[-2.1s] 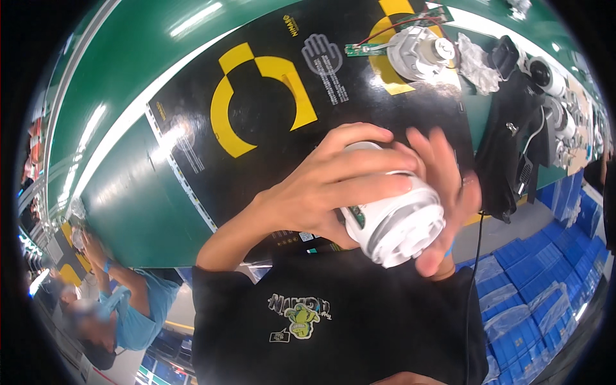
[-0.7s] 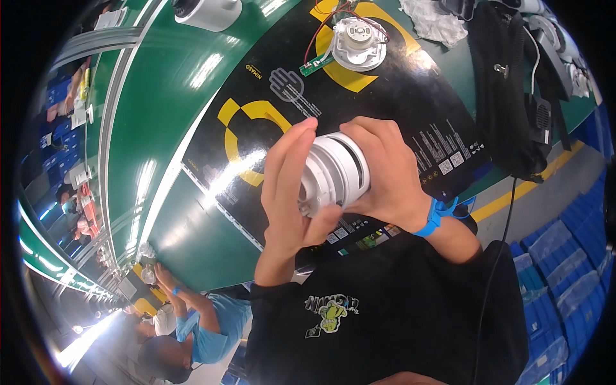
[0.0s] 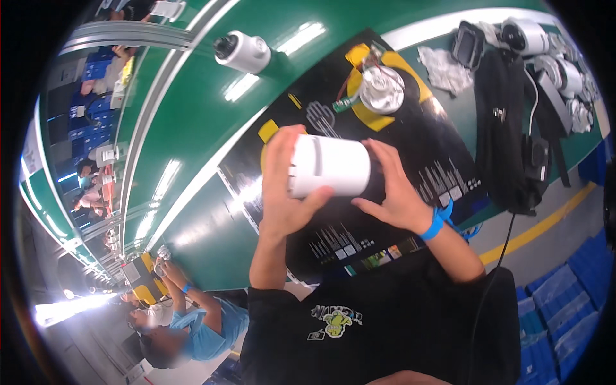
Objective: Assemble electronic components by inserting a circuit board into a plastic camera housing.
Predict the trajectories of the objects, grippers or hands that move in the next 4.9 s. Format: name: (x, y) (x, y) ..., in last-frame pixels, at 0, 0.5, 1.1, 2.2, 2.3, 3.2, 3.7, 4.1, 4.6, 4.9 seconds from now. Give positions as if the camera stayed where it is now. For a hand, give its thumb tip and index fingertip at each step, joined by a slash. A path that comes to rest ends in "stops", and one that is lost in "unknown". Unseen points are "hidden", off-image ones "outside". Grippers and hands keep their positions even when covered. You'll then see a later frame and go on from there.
white cylindrical camera housing with fitted core: (327, 167) (264, 18) (262, 36) stops
white cylindrical camera housing: (244, 52) (244, 52) (199, 92) (207, 175) (208, 176) (208, 183) (207, 181) (240, 170) (262, 169) (268, 167)
white motor core with wired green circuit boards: (380, 90) (380, 90) (380, 90) (375, 77) (377, 71) (396, 63) (346, 93) (365, 87) (359, 84) (357, 87)
left hand: (330, 183)/(294, 128) (284, 22)/(271, 6) (224, 73)/(205, 63) (288, 146)/(244, 138) (293, 146)/(245, 134) (292, 150)/(247, 129) (294, 152)/(245, 133) (307, 174)/(247, 152) (309, 183)/(263, 149) (305, 190)/(269, 141)
right hand: (359, 203)/(367, 143) (354, 199)/(349, 180) (361, 203)/(353, 187) (385, 94)/(380, 88) (384, 84)/(380, 76) (382, 72)/(386, 48) (362, 122)/(352, 109) (384, 147)/(379, 118) (379, 132)/(370, 125) (373, 144)/(364, 136)

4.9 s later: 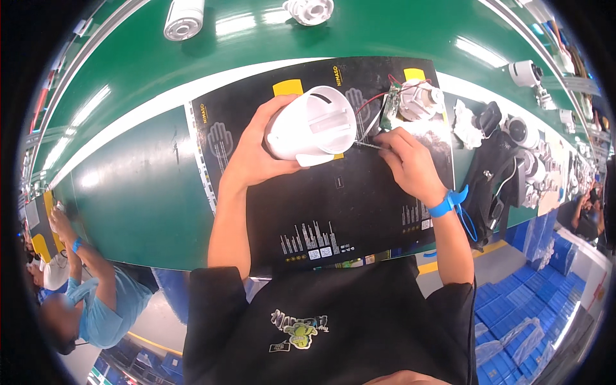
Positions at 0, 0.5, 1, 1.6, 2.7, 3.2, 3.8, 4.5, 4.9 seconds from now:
white cylindrical camera housing: (311, 127) (304, 162) (306, 167) (313, 177) (327, 183) (322, 169) (296, 134) (324, 152) (319, 153)
white motor core with wired green circuit boards: (416, 102) (405, 116) (398, 117) (398, 117) (399, 124) (389, 138) (392, 146) (365, 167) (359, 175)
left hand: (301, 169)/(289, 97) (279, 187)/(302, 128) (279, 191)/(307, 135) (287, 196)/(319, 149) (295, 194)/(329, 151) (298, 192)/(327, 141) (280, 167)/(285, 102) (305, 176)/(321, 120) (299, 178)/(316, 120)
right hand: (386, 153)/(383, 142) (388, 191)/(382, 189) (378, 193)/(379, 192) (376, 203)/(380, 204) (360, 187)/(347, 187) (354, 168)/(349, 183) (369, 152)/(336, 128) (371, 171)/(375, 143) (364, 168)/(370, 143)

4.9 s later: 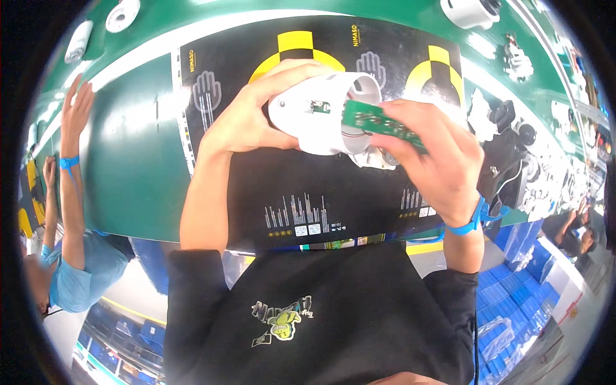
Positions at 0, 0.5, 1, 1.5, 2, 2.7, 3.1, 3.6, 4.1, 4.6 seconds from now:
white cylindrical camera housing: (322, 114) (325, 120) (334, 123) (338, 125) (338, 127) (334, 127) (357, 122) (368, 129) (367, 135) (401, 129)
white motor core with wired green circuit boards: (377, 144) (373, 164) (376, 167) (371, 168) (361, 180) (376, 177) (401, 170) (449, 167) (424, 148) (383, 125)
left hand: (295, 140)/(325, 75) (296, 142)/(332, 85) (309, 145)/(345, 90) (314, 148)/(348, 90) (315, 146)/(350, 96) (319, 152)/(354, 97) (337, 145)/(366, 93) (339, 141)/(370, 100) (350, 168)/(370, 95) (373, 199)/(382, 64)
right hand: (380, 138)/(394, 109) (372, 162)/(365, 106) (428, 169)/(386, 77) (414, 141)/(375, 90) (381, 148)/(380, 92) (368, 135)/(376, 96) (438, 119)/(402, 79) (434, 196)/(447, 130) (389, 214)/(432, 99) (352, 171)/(424, 90)

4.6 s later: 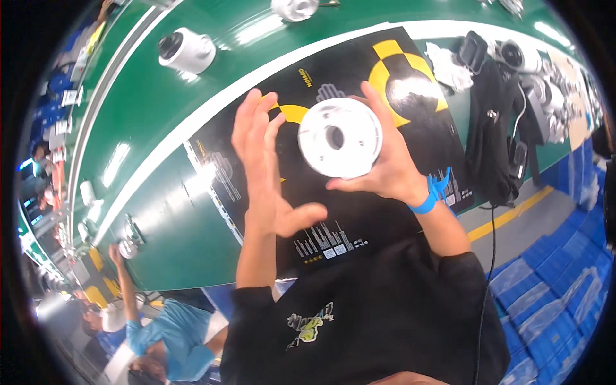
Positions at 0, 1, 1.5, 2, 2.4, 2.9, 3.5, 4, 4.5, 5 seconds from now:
white cylindrical camera housing: (340, 138) (315, 135) (318, 96) (331, 107) (281, 15) (247, 2) stops
white cylindrical camera housing: hidden hidden outside outside outside outside outside (337, 104) (386, 100) (270, 63)
white motor core with wired green circuit boards: hidden hidden hidden hidden hidden hidden hidden hidden outside (324, 55)
left hand: (345, 205)/(287, 102) (365, 157)/(361, 88) (366, 121)/(313, 67) (372, 135)/(325, 81) (269, 6)/(289, 3) (274, 2)/outside outside (293, 104)/(294, 76) (330, 108)/(326, 77) (215, 101)/(241, 70)
right hand: (333, 187)/(363, 86) (337, 166)/(357, 100) (388, 124)/(403, 74) (371, 134)/(389, 79) (361, 132)/(363, 103) (365, 130)/(364, 107) (373, 131)/(371, 110) (494, 7)/outside outside (423, 58)/(404, 4)

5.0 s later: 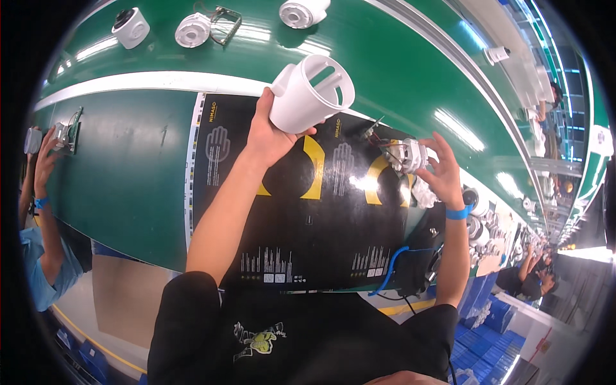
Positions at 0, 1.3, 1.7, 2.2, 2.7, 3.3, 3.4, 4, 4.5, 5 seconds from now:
white cylindrical camera housing: (311, 94) (306, 104) (307, 100) (302, 106) (307, 125) (306, 141) (294, 139) (304, 155) (301, 175) (303, 175)
white motor core with wired green circuit boards: (406, 155) (377, 181) (385, 167) (392, 162) (394, 164) (384, 157) (378, 154) (381, 157) (375, 185) (365, 192)
left hand: (265, 88)/(303, 85) (252, 87)/(296, 84) (255, 86)/(299, 87) (253, 92)/(295, 93) (242, 102)/(292, 94) (241, 109)/(294, 110) (235, 105)/(291, 108) (264, 107)/(315, 126) (292, 122)/(307, 139) (292, 121)/(309, 138)
right hand: (415, 174)/(432, 134) (373, 201)/(382, 198) (371, 193)/(373, 193) (365, 219)/(369, 216) (336, 211)/(348, 201) (398, 212)/(401, 208) (401, 208)/(400, 205) (442, 230)/(445, 222) (320, 253)/(331, 238) (317, 248)/(325, 235)

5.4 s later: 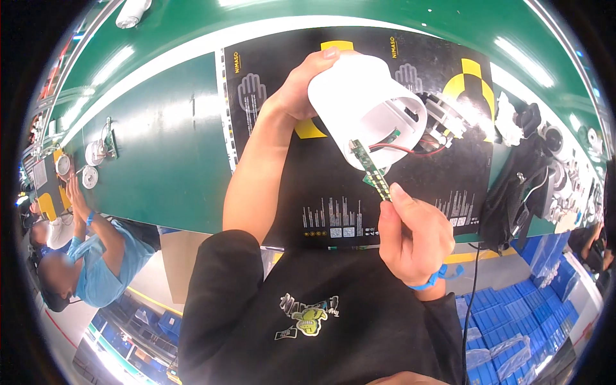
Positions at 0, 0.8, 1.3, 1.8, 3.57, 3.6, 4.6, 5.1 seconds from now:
white cylindrical camera housing: (366, 111) (384, 119) (379, 100) (351, 104) (394, 129) (393, 128) (389, 136) (392, 142)
white motor core with wired green circuit boards: (443, 119) (458, 120) (417, 165) (382, 171) (390, 190) (387, 195) (461, 155) (462, 152)
left hand: (332, 50)/(371, 65) (361, 62)/(384, 69) (349, 51)/(368, 66) (316, 49)/(345, 57) (359, 98)/(385, 74) (356, 94)/(385, 74) (347, 130)/(388, 88) (353, 154)/(388, 126)
right hand: (387, 200)/(394, 187) (392, 189)/(407, 151) (391, 142)/(375, 54) (384, 135)/(399, 66) (467, 204)/(471, 185) (468, 197)/(471, 179) (460, 182)/(468, 161) (450, 190)/(451, 160)

